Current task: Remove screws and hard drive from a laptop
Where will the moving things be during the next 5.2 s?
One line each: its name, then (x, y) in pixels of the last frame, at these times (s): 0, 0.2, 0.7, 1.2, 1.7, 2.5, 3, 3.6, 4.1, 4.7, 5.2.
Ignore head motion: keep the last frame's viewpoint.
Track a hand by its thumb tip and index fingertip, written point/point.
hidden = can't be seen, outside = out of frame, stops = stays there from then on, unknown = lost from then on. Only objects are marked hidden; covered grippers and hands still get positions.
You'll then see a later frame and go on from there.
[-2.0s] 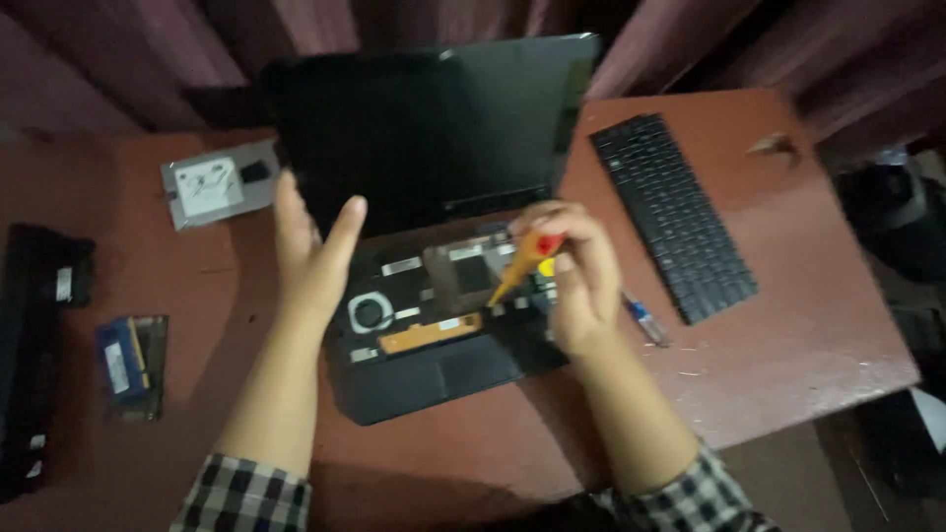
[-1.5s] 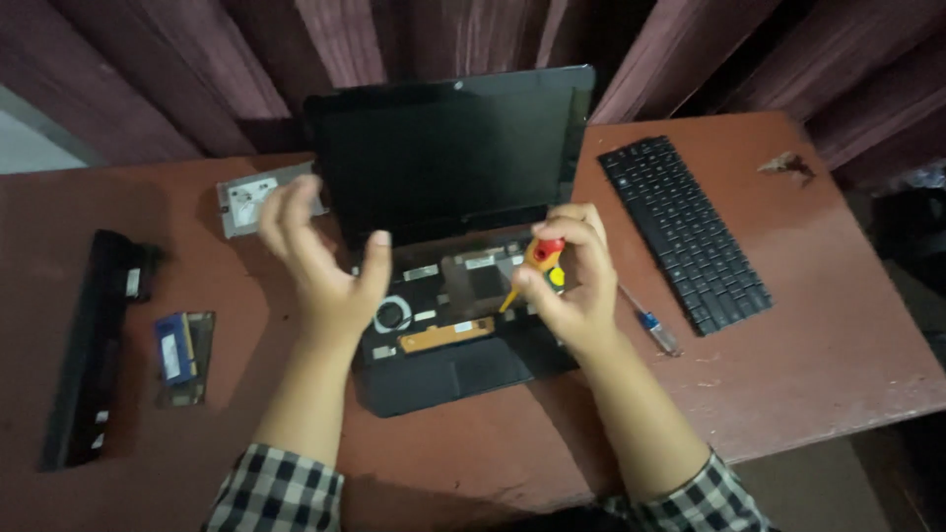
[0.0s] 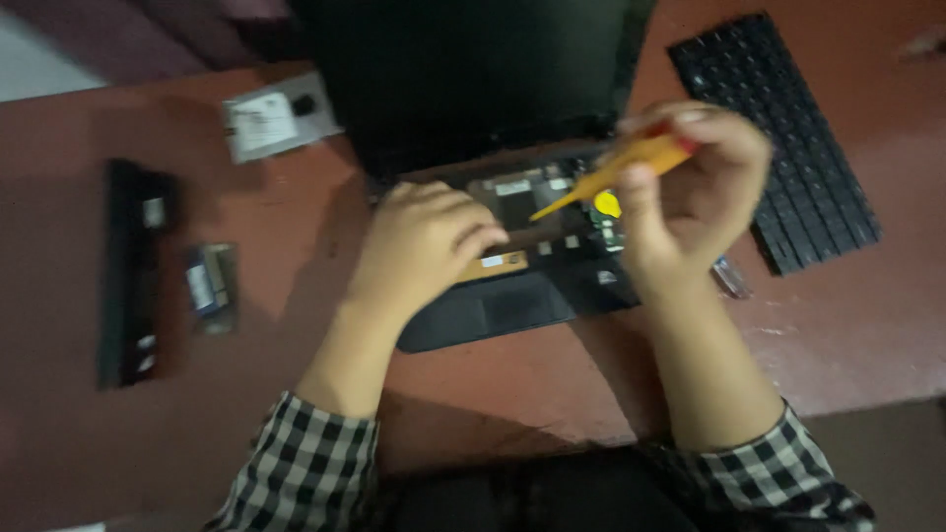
yellow screwdriver with red cap: (621, 168) (680, 153) (690, 170) (671, 175) (672, 141) (416, 140) (374, 163) (400, 125) (464, 126) (474, 123) (464, 135)
left hand: (489, 230)/(487, 229) (343, 220)/(359, 219) (340, 258)/(346, 256) (339, 264)/(331, 248) (385, 173)/(313, 115) (337, 153)/(336, 104) (321, 146)/(340, 102) (312, 129)/(335, 89) (303, 125)/(326, 81) (319, 136)/(331, 85) (332, 133)/(335, 87)
right hand: (638, 164)/(680, 128) (716, 132)/(764, 100) (719, 148)/(761, 110) (699, 141)/(748, 108) (689, 136)/(760, 89) (422, 152)/(431, 76) (368, 177)/(380, 126) (394, 152)/(388, 72) (476, 132)/(497, 86) (485, 113)/(497, 79) (467, 131)/(484, 101)

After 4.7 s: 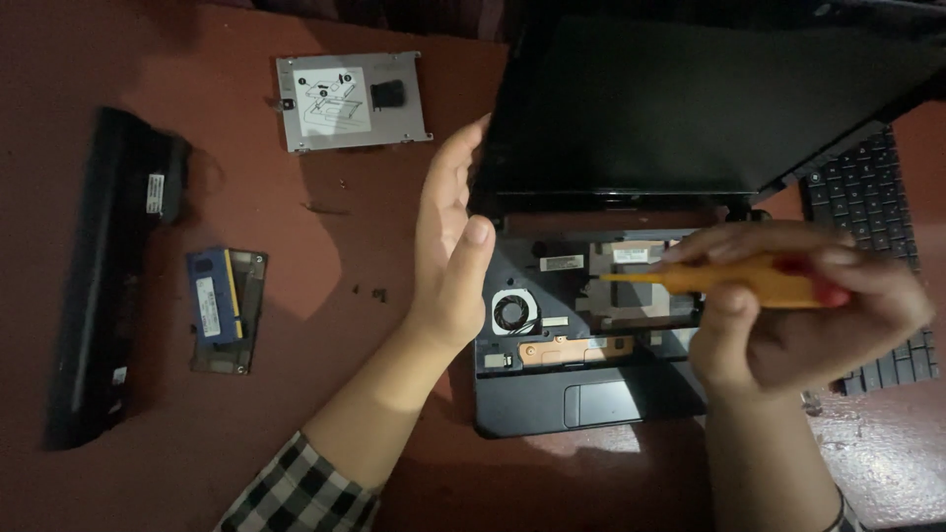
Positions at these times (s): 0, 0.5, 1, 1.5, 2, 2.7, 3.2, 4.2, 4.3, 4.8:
yellow screwdriver with red cap: (732, 281) (694, 279) (685, 270) (686, 243) (673, 241) (671, 254) (672, 250) (689, 248) (680, 254) (664, 251)
left hand: (482, 221)/(479, 128) (497, 218)/(477, 128) (493, 209)/(470, 124) (492, 191)/(467, 113) (491, 186)/(466, 110) (491, 187)/(468, 109) (492, 186)/(466, 110) (489, 192)/(459, 112) (489, 194)/(465, 113) (500, 195)/(477, 111)
right hand: (742, 268)/(825, 261) (688, 267)/(763, 263) (634, 281)/(749, 232) (707, 242)/(745, 217) (701, 239)/(718, 205) (685, 266)/(706, 226) (699, 246)/(712, 198) (725, 259)/(716, 219) (676, 266)/(691, 228) (688, 271)/(684, 246)

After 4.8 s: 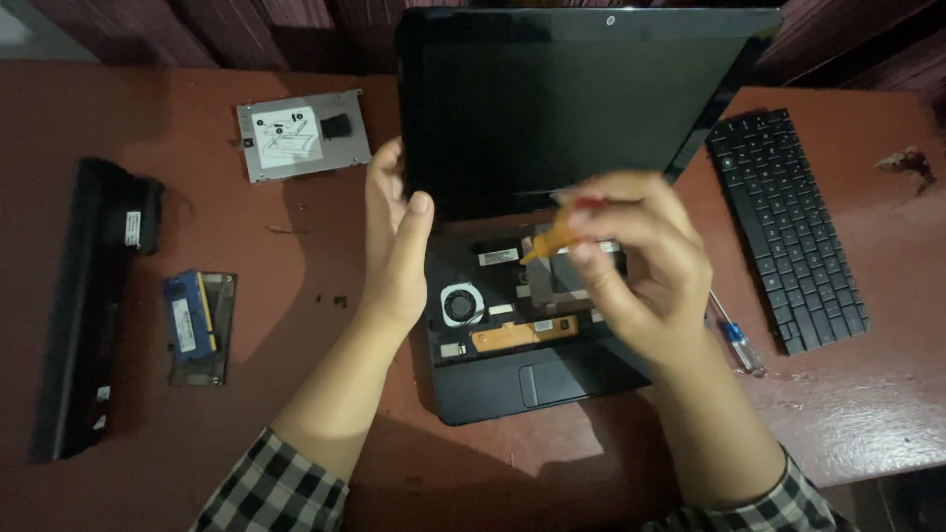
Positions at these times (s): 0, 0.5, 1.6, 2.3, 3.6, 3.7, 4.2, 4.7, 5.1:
yellow screwdriver with red cap: (559, 232) (590, 231) (582, 230) (578, 223) (584, 232) (581, 227) (584, 232) (630, 223) (590, 229)
left hand: (425, 204)/(408, 140) (428, 206)/(406, 146) (433, 199)/(411, 141) (432, 200)/(415, 139) (434, 205)/(418, 144) (434, 205)/(415, 143) (438, 208)/(416, 146) (489, 234)/(435, 161) (527, 300)/(515, 261)
right hand: (580, 246)/(573, 226) (621, 229)/(611, 191) (619, 224)/(605, 192) (617, 220)/(613, 175) (566, 248)/(586, 198) (593, 238)/(594, 189) (610, 237)/(607, 194) (635, 227)/(689, 188) (586, 233)/(620, 194)

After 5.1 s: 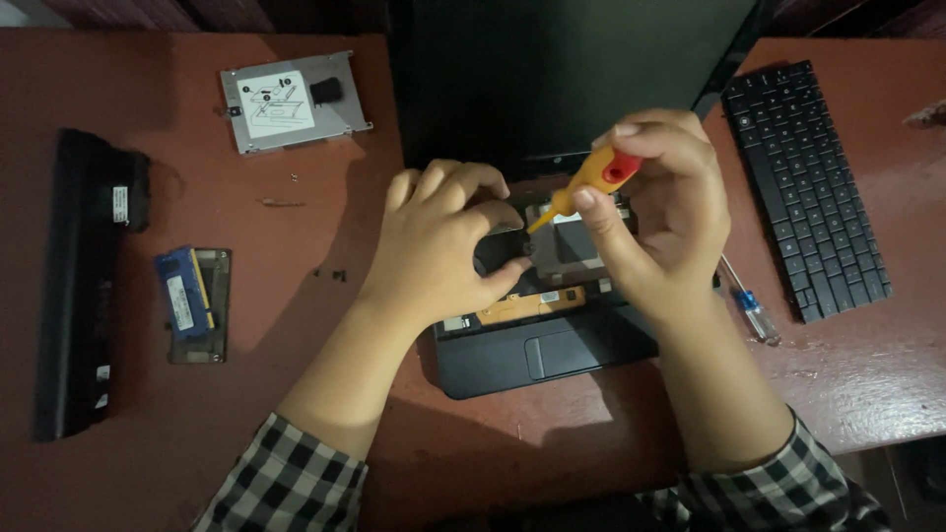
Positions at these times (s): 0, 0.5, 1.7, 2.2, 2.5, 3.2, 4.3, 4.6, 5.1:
yellow screwdriver with red cap: (588, 182) (588, 185) (610, 189) (650, 183) (638, 186) (528, 222) (452, 189) (440, 182) (490, 186)
left hand: (525, 265)/(513, 224) (526, 264)/(518, 220) (528, 255)/(523, 217) (381, 227)/(380, 242) (324, 277)/(322, 280) (407, 267)/(362, 261) (326, 184)/(321, 185) (411, 237)/(396, 195) (384, 221)/(360, 193)
right hand: (584, 187)/(621, 141) (586, 189)/(626, 147) (612, 193)/(673, 152) (660, 186)/(739, 146) (645, 188)/(718, 147) (526, 232)/(564, 183) (435, 185)/(456, 157) (471, 179)/(437, 145) (521, 170)/(515, 152)

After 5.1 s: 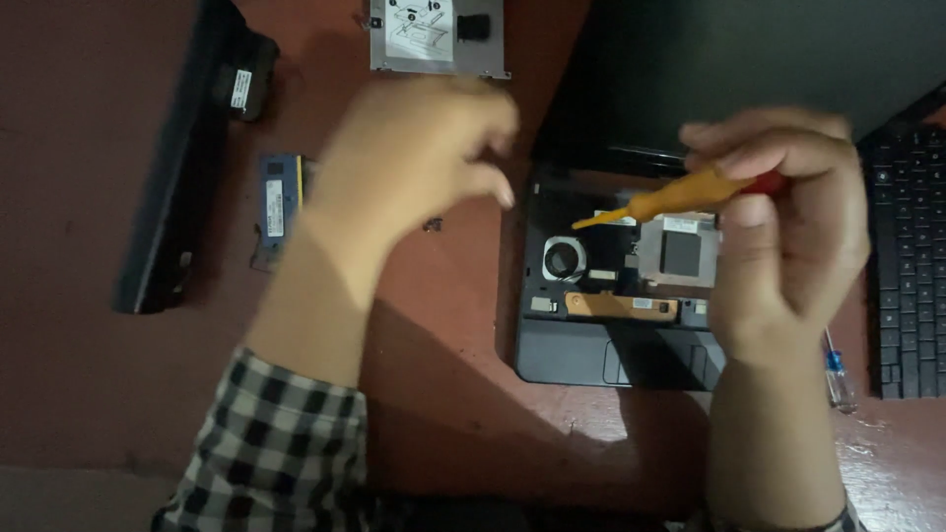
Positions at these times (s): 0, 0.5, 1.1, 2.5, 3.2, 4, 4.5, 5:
yellow screwdriver with red cap: (683, 195) (682, 176) (679, 182) (660, 176) (668, 180) (664, 187) (644, 195) (660, 185)
small black screw: hidden (411, 208) (431, 210) hidden hidden hidden hidden hidden
left hand: (503, 195)/(489, 160) (379, 183)/(419, 185) (407, 179)/(434, 181) (459, 159)/(475, 144) (463, 159)/(474, 146) (465, 158)/(475, 145) (463, 155)/(471, 146) (460, 153)/(467, 146)
right hand: (738, 187)/(726, 165) (712, 170)/(742, 108) (666, 182)/(744, 111) (710, 181)/(716, 130) (721, 190)/(735, 127) (706, 196)/(711, 155) (676, 186)/(703, 168) (716, 193)/(723, 140)

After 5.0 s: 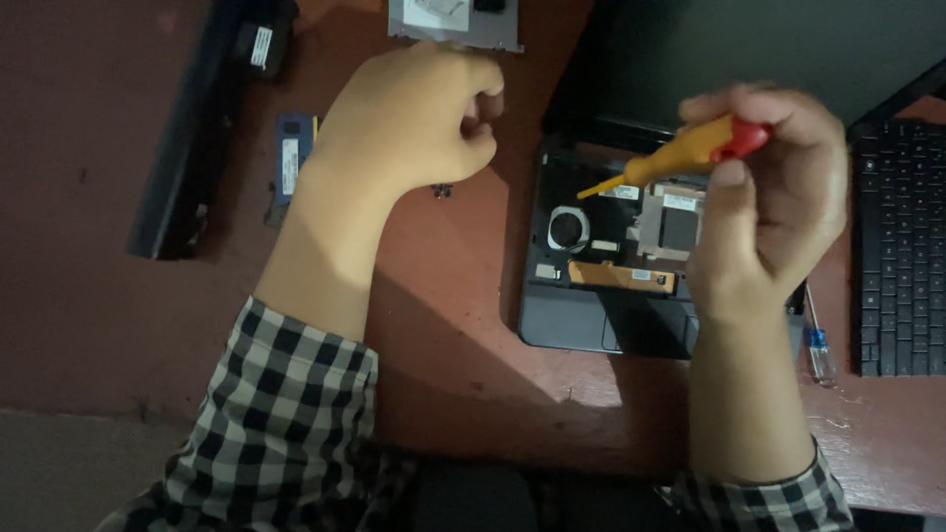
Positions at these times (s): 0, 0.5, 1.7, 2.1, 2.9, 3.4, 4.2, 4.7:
yellow screwdriver with red cap: (677, 157) (683, 162) (732, 146) (784, 135) (676, 240) (660, 231) (607, 215) (626, 207)
left hand: (474, 131)/(481, 124) (473, 133)/(481, 122) (561, 195)/(566, 185) (459, 179)/(462, 189) (517, 213)/(508, 196) (508, 204)/(510, 189) (510, 196)/(505, 189) (510, 191)/(515, 179)
right hand: (733, 162)/(740, 113) (727, 157)/(739, 133) (775, 146)/(836, 107) (844, 123)/(923, 86) (699, 250)/(746, 214) (674, 239)/(726, 200) (631, 217)/(612, 186) (655, 211)/(639, 165)

